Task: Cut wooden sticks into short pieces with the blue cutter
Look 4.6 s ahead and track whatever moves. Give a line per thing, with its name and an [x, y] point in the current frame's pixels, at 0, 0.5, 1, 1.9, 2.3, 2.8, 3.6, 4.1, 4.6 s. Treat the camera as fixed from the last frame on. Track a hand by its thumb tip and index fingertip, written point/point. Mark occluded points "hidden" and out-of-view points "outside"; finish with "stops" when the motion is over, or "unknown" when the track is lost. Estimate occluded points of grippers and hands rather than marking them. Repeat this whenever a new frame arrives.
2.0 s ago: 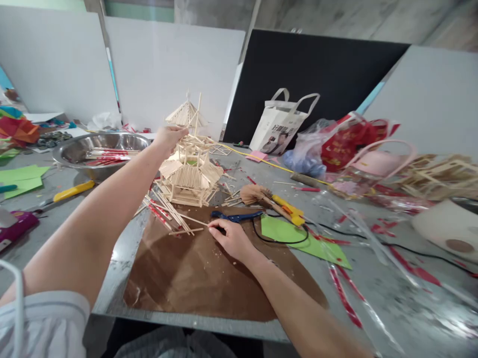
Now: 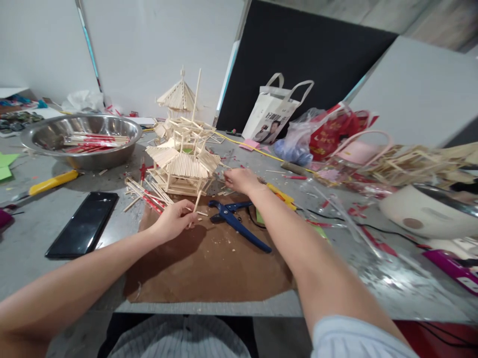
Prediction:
short wooden stick: [198, 200] [197, 199] [205, 211] [200, 208] [197, 207] [201, 218] stops
long wooden stick: hidden [233, 196] [238, 196] [234, 228] stops
medium wooden stick: hidden hidden hidden hidden [218, 204] [207, 214] stops
left hand: [199, 216]/[197, 217] [199, 214]/[197, 216] [203, 221]/[200, 224] [201, 219]/[199, 220] [199, 214]/[198, 218] [207, 224]/[205, 227] [206, 228]/[208, 229] [204, 229]/[202, 234] [206, 231]/[204, 235]
right hand: [228, 181]/[227, 180] [245, 181]/[247, 185] [252, 173]/[252, 177] [226, 181]/[225, 180] [229, 187]/[230, 191] [212, 200]/[213, 201] [210, 204]/[209, 203] [207, 209]/[207, 204] [206, 213]/[205, 205]

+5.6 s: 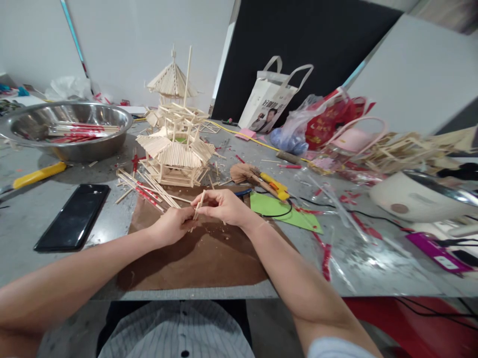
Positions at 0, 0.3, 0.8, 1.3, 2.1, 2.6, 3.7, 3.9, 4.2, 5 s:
blue cutter: [240, 194] [240, 194] [240, 194] [229, 206] [225, 192] [224, 188] [226, 186] [273, 171] [263, 173] [243, 179]
short wooden stick: [197, 207] [198, 206] [192, 209] [191, 211] [194, 207] [198, 208] [185, 199] [189, 199] [189, 199] [181, 196]
medium wooden stick: [200, 202] [201, 202] [195, 201] [194, 201] [197, 198] [202, 202] [187, 188] [191, 190] [192, 189] [179, 184]
left hand: [197, 223]/[194, 226] [196, 223]/[194, 228] [197, 216]/[195, 224] [196, 213]/[195, 222] [197, 215]/[198, 223] [199, 218]/[196, 224] [191, 203]/[192, 208] [192, 207]/[193, 214] [193, 208]/[192, 214] [191, 198]/[192, 190]
right hand: [199, 212]/[195, 208] [198, 215]/[197, 213] [229, 190]/[228, 193] [236, 218]/[230, 208] [237, 197]/[234, 196] [242, 193]/[238, 193] [240, 194]/[238, 190] [249, 186]/[250, 181] [243, 197]/[234, 194] [233, 208]/[228, 196]

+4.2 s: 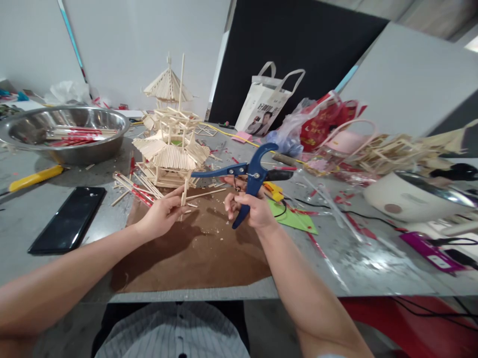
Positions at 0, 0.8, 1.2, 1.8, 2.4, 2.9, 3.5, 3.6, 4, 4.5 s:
blue cutter: [252, 175] [233, 181] [239, 181] [242, 185] [212, 193] [202, 202] stops
short wooden stick: [183, 201] [176, 198] [182, 204] [191, 210] [185, 202] [185, 201] [184, 202] [185, 202] hidden hidden
medium wooden stick: [186, 191] [174, 186] [181, 192] [195, 204] [189, 192] [193, 198] stops
left hand: [187, 209]/[186, 215] [185, 199]/[187, 192] [190, 209]/[191, 216] [191, 219]/[190, 225] [184, 210]/[182, 220] [181, 211]/[181, 215] [179, 212]/[177, 214] [179, 212]/[178, 214] [180, 213]/[180, 216] [185, 216]/[181, 225]
right hand: [235, 199]/[227, 196] [226, 209]/[220, 198] [230, 203]/[222, 193] [224, 203]/[219, 188] [219, 207]/[217, 190] [216, 217]/[206, 197] [214, 216]/[207, 197] [213, 216]/[207, 197] [213, 216]/[208, 200] [214, 218]/[211, 207]

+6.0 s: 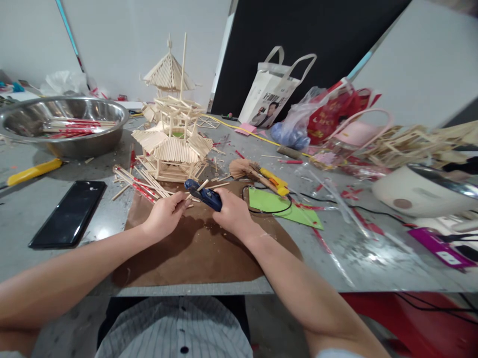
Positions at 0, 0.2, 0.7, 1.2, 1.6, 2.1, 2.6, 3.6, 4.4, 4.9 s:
short wooden stick: [184, 200] [184, 201] hidden hidden hidden hidden hidden [185, 221] [183, 214] [187, 201]
medium wooden stick: [198, 189] [198, 189] [197, 195] [196, 198] [197, 202] [199, 204] [197, 200] [198, 199] [195, 196] [196, 192]
left hand: [189, 203]/[185, 210] [190, 202]/[187, 210] [190, 208]/[193, 210] [184, 211]/[193, 206] [186, 211]/[191, 212] [188, 213]/[192, 214] [186, 210]/[192, 207] [198, 217]/[192, 226] [195, 210]/[195, 216] [194, 202]/[190, 210]
right hand: [216, 210]/[211, 194] [215, 208]/[212, 195] [219, 209]/[215, 190] [220, 206]/[215, 186] [224, 206]/[214, 183] [226, 210]/[211, 184] [222, 210]/[210, 184] [219, 214]/[206, 195] [215, 213]/[213, 205] [215, 210]/[210, 197]

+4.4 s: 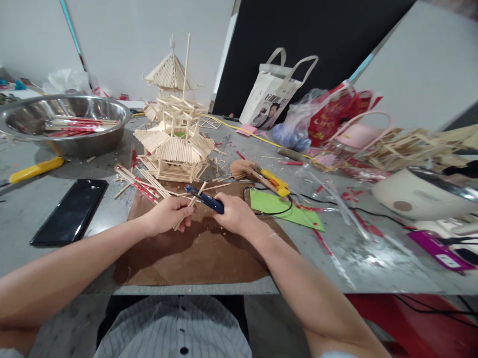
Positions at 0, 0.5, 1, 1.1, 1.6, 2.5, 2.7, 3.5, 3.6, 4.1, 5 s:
short wooden stick: [184, 214] [188, 200] [191, 198] [193, 199] [192, 198] hidden hidden [188, 200] hidden hidden hidden
medium wooden stick: [196, 196] [198, 191] [202, 194] [204, 196] [204, 196] [207, 209] [206, 212] [197, 192] stops
left hand: [196, 209]/[196, 216] [196, 201]/[191, 210] [193, 202]/[192, 211] [191, 204]/[188, 213] [188, 204]/[185, 211] [196, 215]/[189, 225] [195, 219]/[192, 228] [186, 199]/[187, 203] [184, 197]/[186, 197] [182, 197]/[186, 192] [184, 199]/[189, 191]
right hand: [216, 213]/[214, 205] [216, 210]/[211, 197] [220, 214]/[206, 192] [219, 215]/[204, 192] [220, 214]/[207, 189] [216, 217]/[204, 191] [217, 219]/[202, 194] [222, 207]/[213, 183] [220, 207]/[212, 186] [214, 214]/[204, 195] [212, 212]/[207, 193]

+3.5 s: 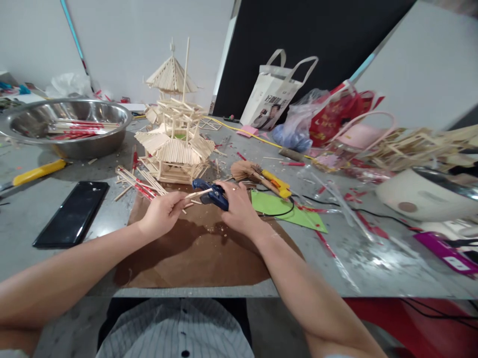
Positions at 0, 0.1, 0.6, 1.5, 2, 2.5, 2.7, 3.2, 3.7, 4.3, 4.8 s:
blue cutter: [214, 194] [212, 194] [205, 200] stops
left hand: [187, 201]/[188, 205] [184, 199]/[186, 199] [183, 199]/[186, 194] [184, 200]/[189, 192] [186, 201]/[190, 197] [189, 203]/[190, 209] [188, 202]/[190, 206] [188, 203]/[187, 211] [194, 205]/[191, 214] [193, 203]/[194, 209] [193, 200]/[192, 208]
right hand: [222, 208]/[214, 185] [221, 209]/[212, 187] [215, 216]/[205, 196] [213, 214]/[207, 195] [213, 213]/[209, 196] [217, 214]/[211, 200] [214, 212]/[210, 195] [213, 212]/[209, 193] [213, 212]/[209, 194] [216, 213]/[211, 200] [214, 210]/[214, 202]

